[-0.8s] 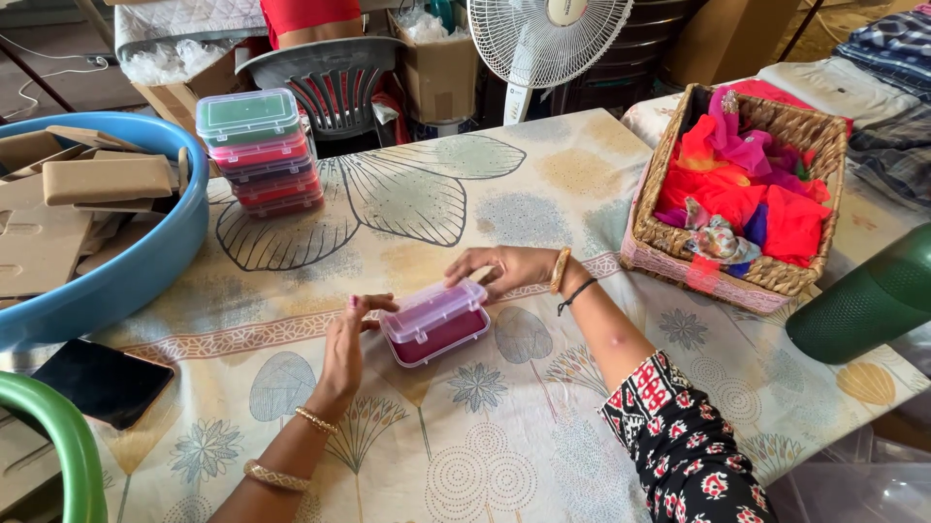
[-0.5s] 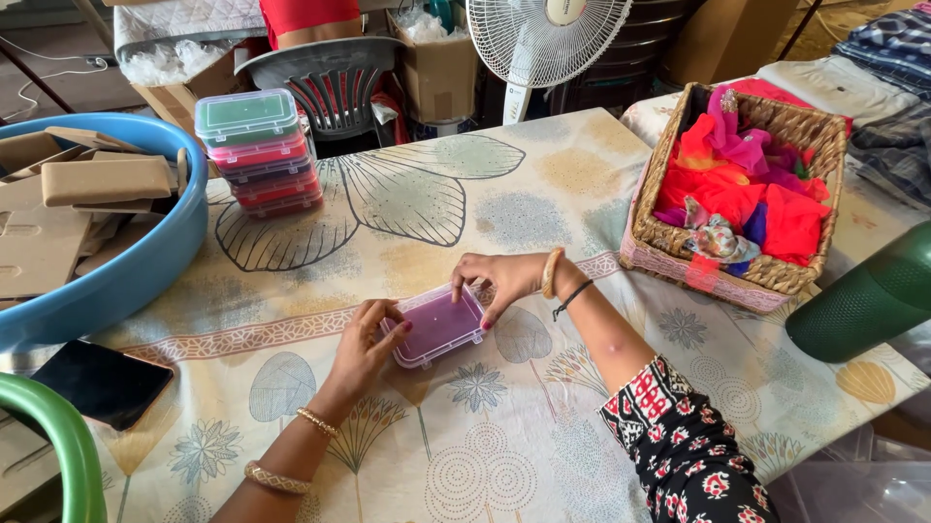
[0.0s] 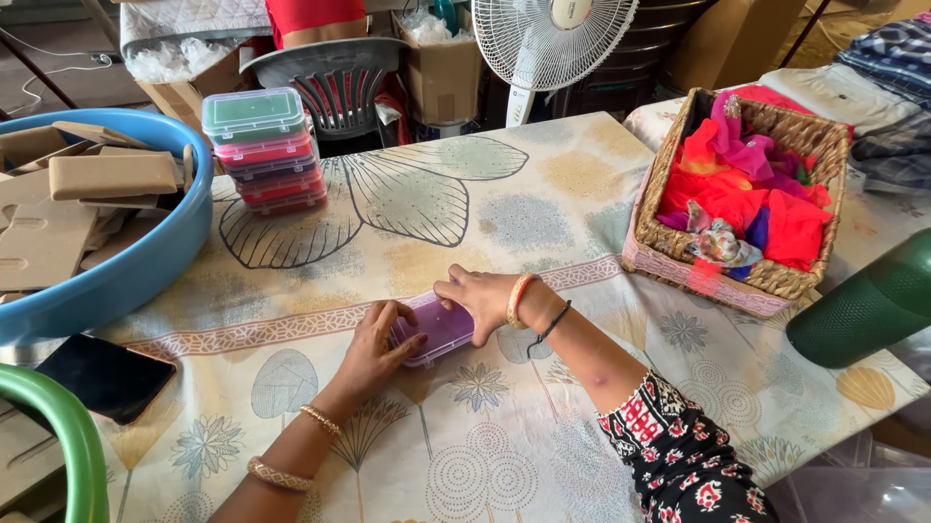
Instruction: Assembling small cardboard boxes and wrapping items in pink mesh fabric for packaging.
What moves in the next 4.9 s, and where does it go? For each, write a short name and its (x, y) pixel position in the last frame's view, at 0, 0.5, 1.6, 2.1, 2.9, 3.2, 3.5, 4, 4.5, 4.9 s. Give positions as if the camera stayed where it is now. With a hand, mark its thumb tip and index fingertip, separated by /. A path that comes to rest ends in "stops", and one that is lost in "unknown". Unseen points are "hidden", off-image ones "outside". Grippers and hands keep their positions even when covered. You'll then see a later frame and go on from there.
clear plastic case with magenta contents: (435, 328) (443, 323) (372, 197) (371, 183) stops
left hand: (424, 340)/(411, 322) (435, 373)/(420, 308) (391, 233)/(397, 206) (408, 216)/(403, 192) (425, 216)/(403, 183) (433, 241)/(405, 209) (476, 322)/(447, 275) (492, 485)/(491, 427) outside outside
right hand: (479, 344)/(452, 304) (462, 317)/(447, 286) (468, 273)/(466, 273) (468, 274)/(466, 273) (470, 273)/(467, 272) (466, 274)/(464, 273) (469, 275)/(465, 275) (476, 274)/(473, 272) stops

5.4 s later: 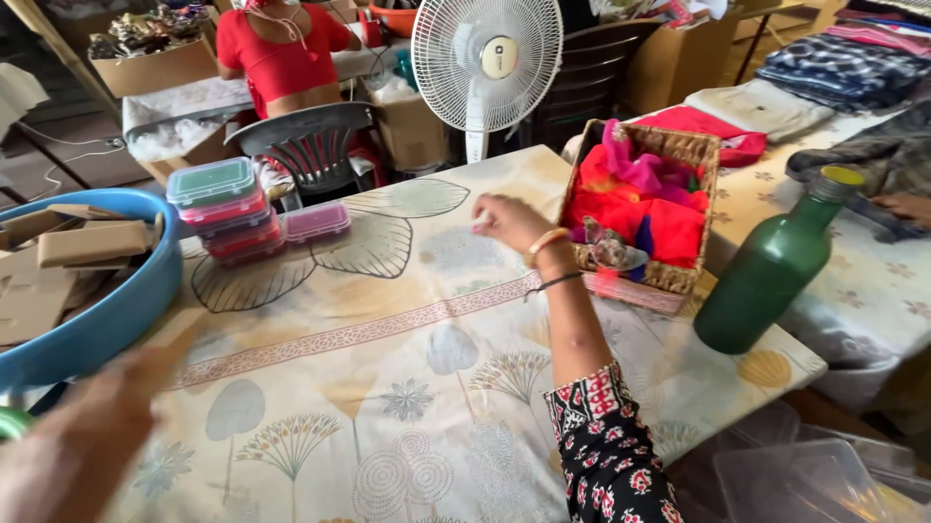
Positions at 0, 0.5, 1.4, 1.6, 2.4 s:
small flat brown cardboard box: (169, 343) (338, 328) (350, 320) (353, 318) (301, 350)
pale floral cloth: (612, 250) (590, 251) (273, 385) (244, 380) (364, 374)
left hand: (201, 420)/(211, 369) (317, 357)/(336, 324) (362, 339)/(332, 302) (362, 341)/(337, 309) (374, 350)/(379, 332)
right hand: (473, 234)/(480, 219) (585, 267)/(577, 230) (362, 286)/(347, 281) (327, 354)/(315, 319) (354, 327)/(342, 316)

